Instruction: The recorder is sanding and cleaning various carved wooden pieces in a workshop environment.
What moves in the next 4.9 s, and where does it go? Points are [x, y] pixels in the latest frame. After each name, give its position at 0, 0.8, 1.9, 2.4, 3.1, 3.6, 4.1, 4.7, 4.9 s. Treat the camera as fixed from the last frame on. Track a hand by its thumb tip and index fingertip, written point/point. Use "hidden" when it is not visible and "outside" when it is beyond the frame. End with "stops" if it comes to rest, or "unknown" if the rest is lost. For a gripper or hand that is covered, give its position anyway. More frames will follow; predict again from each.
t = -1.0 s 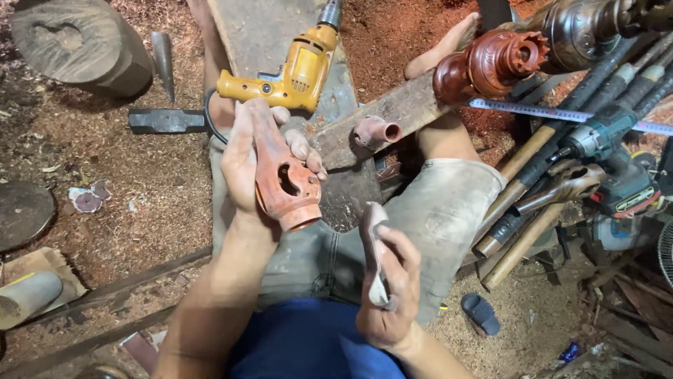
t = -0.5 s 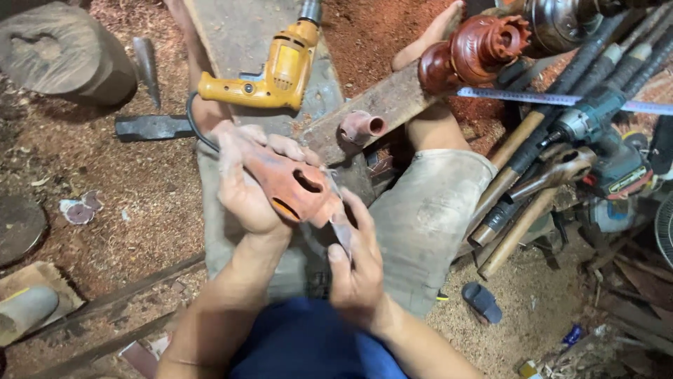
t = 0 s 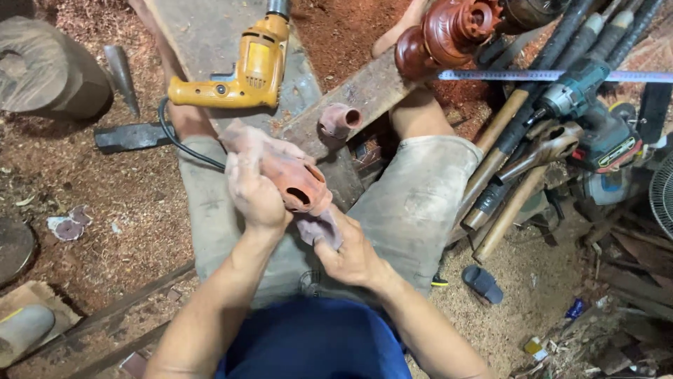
reddish carved wooden piece: [289, 180] [317, 202] [311, 194] [297, 131] [305, 130] stops
pale pink sandpaper sheet: [318, 228] [360, 193] [611, 29] [607, 34] [602, 42] stops
dark red folded sandpaper: hidden hidden hidden hidden [550, 144] [445, 209] [454, 200] [464, 188] [468, 184]
dark long-necked carved wooden piece: outside outside outside outside outside outside outside [488, 31] [321, 126]
left hand: [248, 138]/[269, 142] [305, 160]/[306, 163] [317, 190]/[312, 176] [314, 130]/[304, 114] [483, 130]/[487, 71] outside outside outside [283, 48]/[320, 53]
right hand: [320, 233]/[312, 201] [363, 210]/[364, 193] [578, 48]/[635, 31] [523, 59]/[532, 35] [564, 147]/[580, 121] [443, 211]/[460, 194] [500, 107]/[550, 91] [513, 117]/[509, 109] [489, 175]/[472, 164]

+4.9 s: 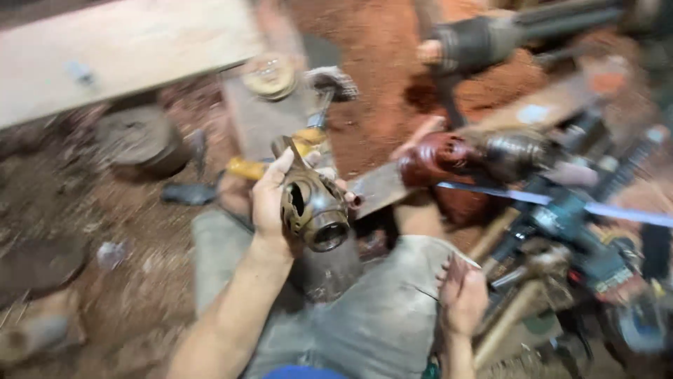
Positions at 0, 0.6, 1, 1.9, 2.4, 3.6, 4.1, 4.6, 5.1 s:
dark red folded sandpaper: [454, 278] [433, 274] [476, 266] [526, 231] [593, 99] [632, 105] [318, 308] [302, 333] [300, 251]
dark long-necked carved wooden piece: [310, 205] [216, 271] [230, 255] [243, 260] [240, 267] [222, 265] [198, 246] [210, 242] [238, 265]
dark turned wooden vase base: [510, 155] [510, 155] [510, 155] [480, 202] [533, 128] [505, 117] stops
left hand: [286, 150]/[312, 155] [182, 210]/[215, 203] [208, 212]/[232, 220] [231, 227]/[245, 229] [228, 237]/[242, 238] [203, 232]/[223, 227] [168, 212]/[195, 197] [189, 215]/[211, 205] [261, 268]/[269, 239]
right hand: [473, 272]/[459, 259] [419, 273]/[440, 260] [466, 263]/[487, 256] [511, 228]/[526, 222] [558, 107]/[598, 93] [583, 106]/[667, 97] [306, 325]/[314, 285] [306, 359]/[308, 322] [292, 276]/[311, 240]

